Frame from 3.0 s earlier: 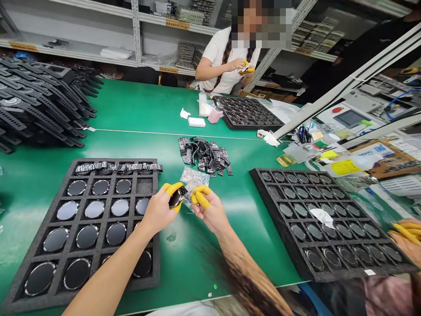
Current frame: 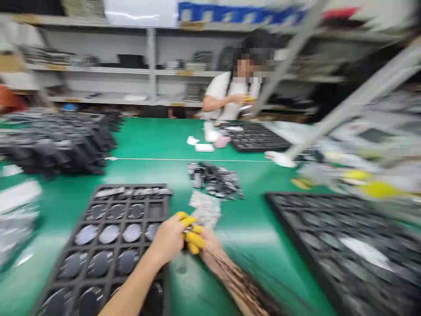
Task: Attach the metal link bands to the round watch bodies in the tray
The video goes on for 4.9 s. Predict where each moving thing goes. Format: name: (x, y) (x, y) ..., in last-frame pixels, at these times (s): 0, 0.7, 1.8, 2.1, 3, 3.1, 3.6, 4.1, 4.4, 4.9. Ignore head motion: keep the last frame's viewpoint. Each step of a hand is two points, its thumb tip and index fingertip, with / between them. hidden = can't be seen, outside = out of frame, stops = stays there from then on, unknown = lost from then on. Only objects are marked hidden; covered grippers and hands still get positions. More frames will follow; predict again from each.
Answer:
round watch body with metal link band: (187, 233) (187, 220) (176, 218) (161, 200) (164, 206) stops
black metal link band: hidden hidden hidden hidden (207, 175) (215, 178) (180, 205) (185, 229) (184, 231) (184, 227)
left hand: (182, 233)/(197, 222) (183, 223)/(191, 213) (176, 212)/(177, 196) (154, 210)/(162, 193) (159, 204)/(165, 199) (166, 206)/(170, 197) (182, 206)/(186, 208) (195, 218)/(193, 219) (194, 215)/(190, 215) (193, 212)/(190, 213)
right hand: (187, 229)/(186, 238) (198, 221)/(193, 229) (188, 222)/(187, 218) (175, 207)/(170, 203) (209, 176)/(206, 177) (213, 169)/(209, 172) (197, 232)/(199, 232) (205, 243)/(203, 245) (199, 212)/(198, 214) (199, 216)/(196, 218)

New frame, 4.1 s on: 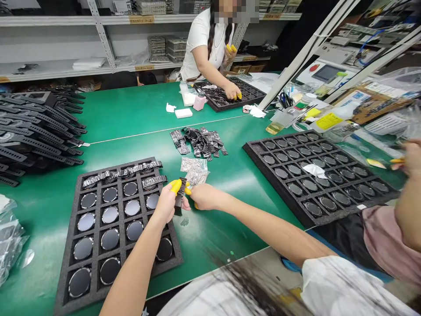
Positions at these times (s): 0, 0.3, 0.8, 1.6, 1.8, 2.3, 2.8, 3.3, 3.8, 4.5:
black metal link band: (180, 195) (179, 196) (179, 193) (189, 195) (187, 195) (190, 198) (192, 206) (189, 208) stops
round black watch body: (153, 201) (153, 201) (153, 201) (156, 200) (157, 199) (150, 196) (174, 183) (182, 188) stops
left hand: (186, 182)/(184, 184) (185, 180)/(182, 181) (184, 178)/(181, 180) (163, 191)/(164, 187) (150, 205)/(148, 206) (150, 197)/(148, 199) (179, 181)/(174, 180) (174, 192)/(189, 182) (172, 193)/(189, 181) (185, 195)/(189, 184)
right hand: (199, 200)/(198, 203) (189, 176)/(188, 179) (190, 180)/(188, 183) (199, 183)/(194, 183) (200, 180)/(194, 180) (197, 180)/(192, 185) (190, 185)/(183, 192) (184, 193)/(182, 201) (187, 189)/(184, 198) (187, 188)/(185, 197)

